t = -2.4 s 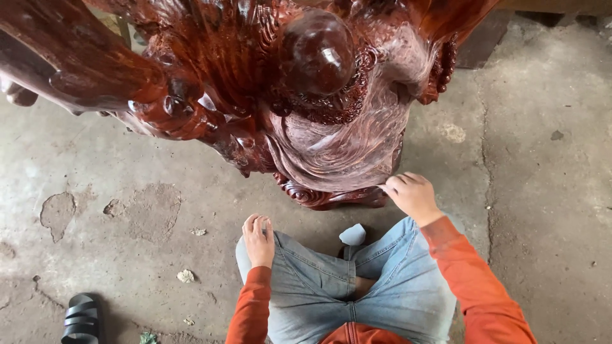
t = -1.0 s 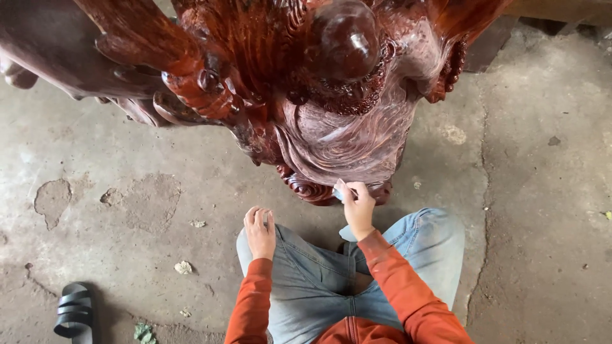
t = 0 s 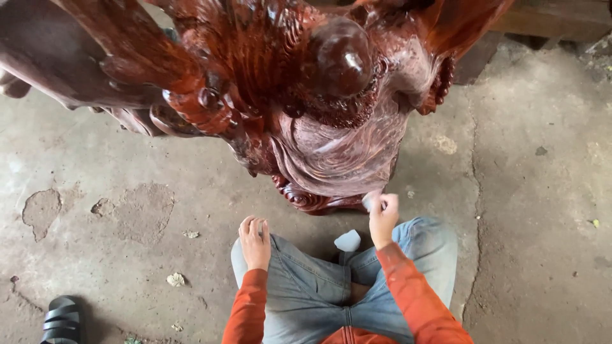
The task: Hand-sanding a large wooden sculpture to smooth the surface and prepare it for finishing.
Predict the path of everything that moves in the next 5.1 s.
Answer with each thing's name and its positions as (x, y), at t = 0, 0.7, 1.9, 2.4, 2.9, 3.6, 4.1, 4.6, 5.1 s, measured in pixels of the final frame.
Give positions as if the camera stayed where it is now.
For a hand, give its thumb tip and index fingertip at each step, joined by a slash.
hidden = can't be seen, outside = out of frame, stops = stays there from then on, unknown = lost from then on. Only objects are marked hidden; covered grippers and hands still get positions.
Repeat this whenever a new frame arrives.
small folded piece of sandpaper: (370, 201) (315, 195) (356, 196) (320, 199) (373, 197) (368, 200) (357, 201) (378, 192) (369, 188)
right hand: (377, 197)/(379, 200) (317, 191)/(316, 190) (362, 192)/(360, 192) (322, 192)/(320, 190) (371, 193)/(374, 189) (365, 193)/(365, 196) (354, 195)/(353, 199) (379, 185)/(379, 184) (365, 193)/(367, 181)

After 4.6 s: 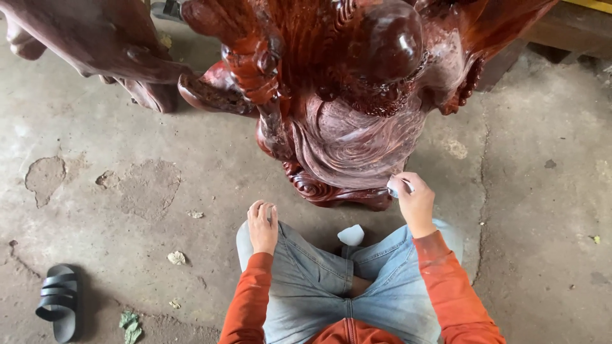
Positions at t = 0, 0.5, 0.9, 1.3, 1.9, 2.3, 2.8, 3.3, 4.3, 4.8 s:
small folded piece of sandpaper: (394, 186) (386, 181) (310, 157) (344, 178) (320, 162) (337, 174) (347, 178) (417, 168) (390, 166) (399, 164)
right hand: (396, 180)/(397, 178) (381, 186)/(384, 175) (307, 162)/(309, 158) (345, 188)/(340, 178) (319, 168)/(316, 163) (337, 180)/(332, 170) (349, 183)/(347, 179) (416, 170)/(415, 168) (391, 165)/(384, 165) (401, 167)/(395, 162)

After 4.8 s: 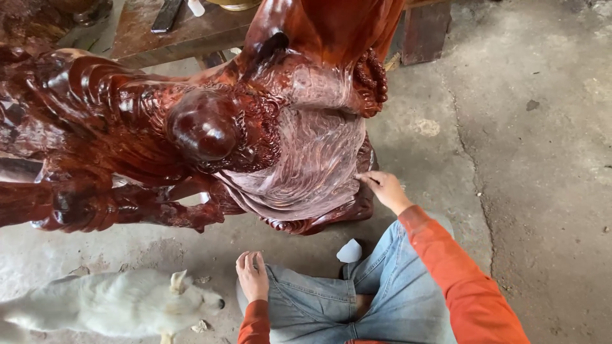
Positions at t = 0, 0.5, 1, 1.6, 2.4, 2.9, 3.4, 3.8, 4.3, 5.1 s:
small folded piece of sandpaper: (361, 177) (364, 187) (361, 177) (354, 182) (375, 163) (352, 164) (349, 162) (350, 164) (352, 160) (287, 202)
left hand: (260, 255)/(258, 254) (289, 260)/(285, 256) stops
right hand: (364, 179)/(358, 176) (367, 189)/(363, 187) (363, 179)/(359, 176) (356, 183)/(352, 184) (377, 167)/(373, 161) (354, 174)/(351, 161) (358, 169)/(353, 161) (358, 173)/(350, 160) (357, 168)/(350, 158) (291, 209)/(290, 206)

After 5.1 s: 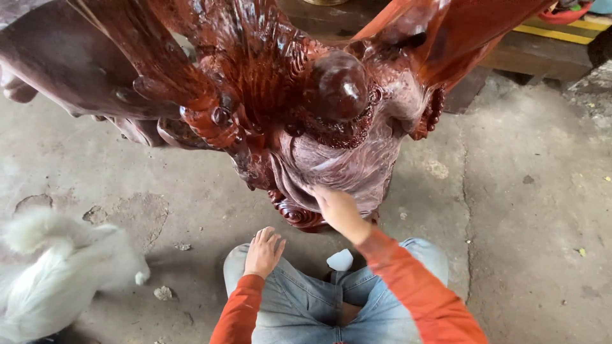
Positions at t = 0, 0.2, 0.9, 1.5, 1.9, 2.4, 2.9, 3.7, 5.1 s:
small folded piece of sandpaper: (312, 188) (313, 189) (369, 178) (387, 166) (388, 164) (390, 149) (396, 144) (395, 143) (390, 149)
left hand: (284, 242)/(279, 237) (283, 241)/(277, 236) (281, 238)/(276, 233) (281, 239)/(276, 235) (280, 238)/(276, 233) (276, 237)/(272, 233) stops
right hand: (315, 196)/(312, 193) (315, 196)/(312, 189) (376, 181)/(372, 182) (390, 176)/(385, 161) (387, 168)/(386, 159) (391, 162)/(388, 147) (392, 145)/(391, 142) (394, 144)/(391, 137) (383, 170)/(390, 149)

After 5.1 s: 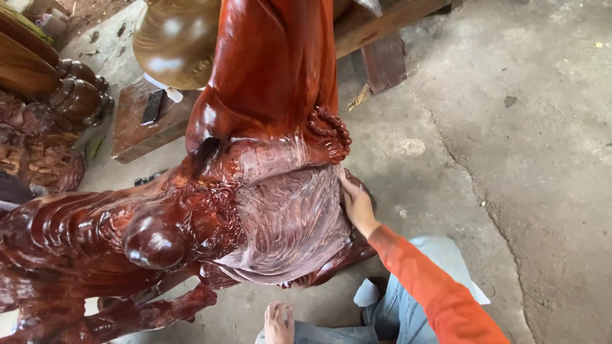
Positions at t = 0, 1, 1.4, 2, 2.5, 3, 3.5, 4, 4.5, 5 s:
small folded piece of sandpaper: (340, 173) (343, 193) (350, 185) (343, 187) (342, 190) (344, 192) (330, 187) (339, 184) (335, 177) (331, 200)
left hand: (292, 307)/(288, 304) (292, 306)/(289, 302) (293, 309)/(289, 305) (293, 308)/(289, 305) (293, 308)/(288, 305) (291, 308)/(288, 306) (291, 302)/(287, 300) (297, 294)/(293, 292) stops
right hand: (346, 195)/(339, 174) (348, 209)/(340, 190) (353, 190)/(350, 187) (344, 190)/(340, 187) (342, 193)/(338, 190) (344, 197)/(344, 190) (328, 181)/(327, 183) (337, 179)/(340, 185) (336, 171)/(339, 174) (327, 196)/(325, 197)

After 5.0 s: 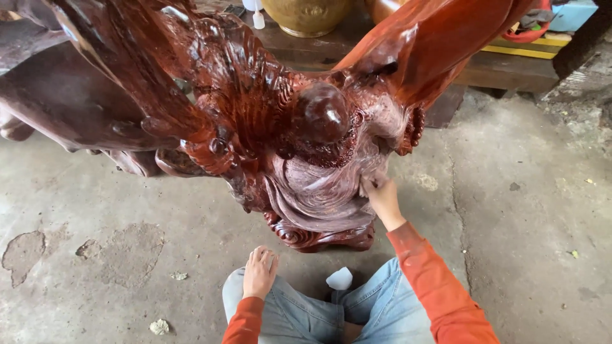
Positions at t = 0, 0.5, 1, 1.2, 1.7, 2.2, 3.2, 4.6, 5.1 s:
small folded piece of sandpaper: (365, 185) (359, 202) (359, 186) (358, 174) (357, 185) (357, 183) (365, 167) hidden hidden
right hand: (364, 180)/(362, 180) (356, 198)/(354, 204) (359, 181)/(359, 182) (359, 170)/(362, 168) (358, 183)/(359, 183) (358, 181)/(359, 176) (366, 164)/(370, 168) (376, 152)/(376, 146) (376, 155)/(378, 149)

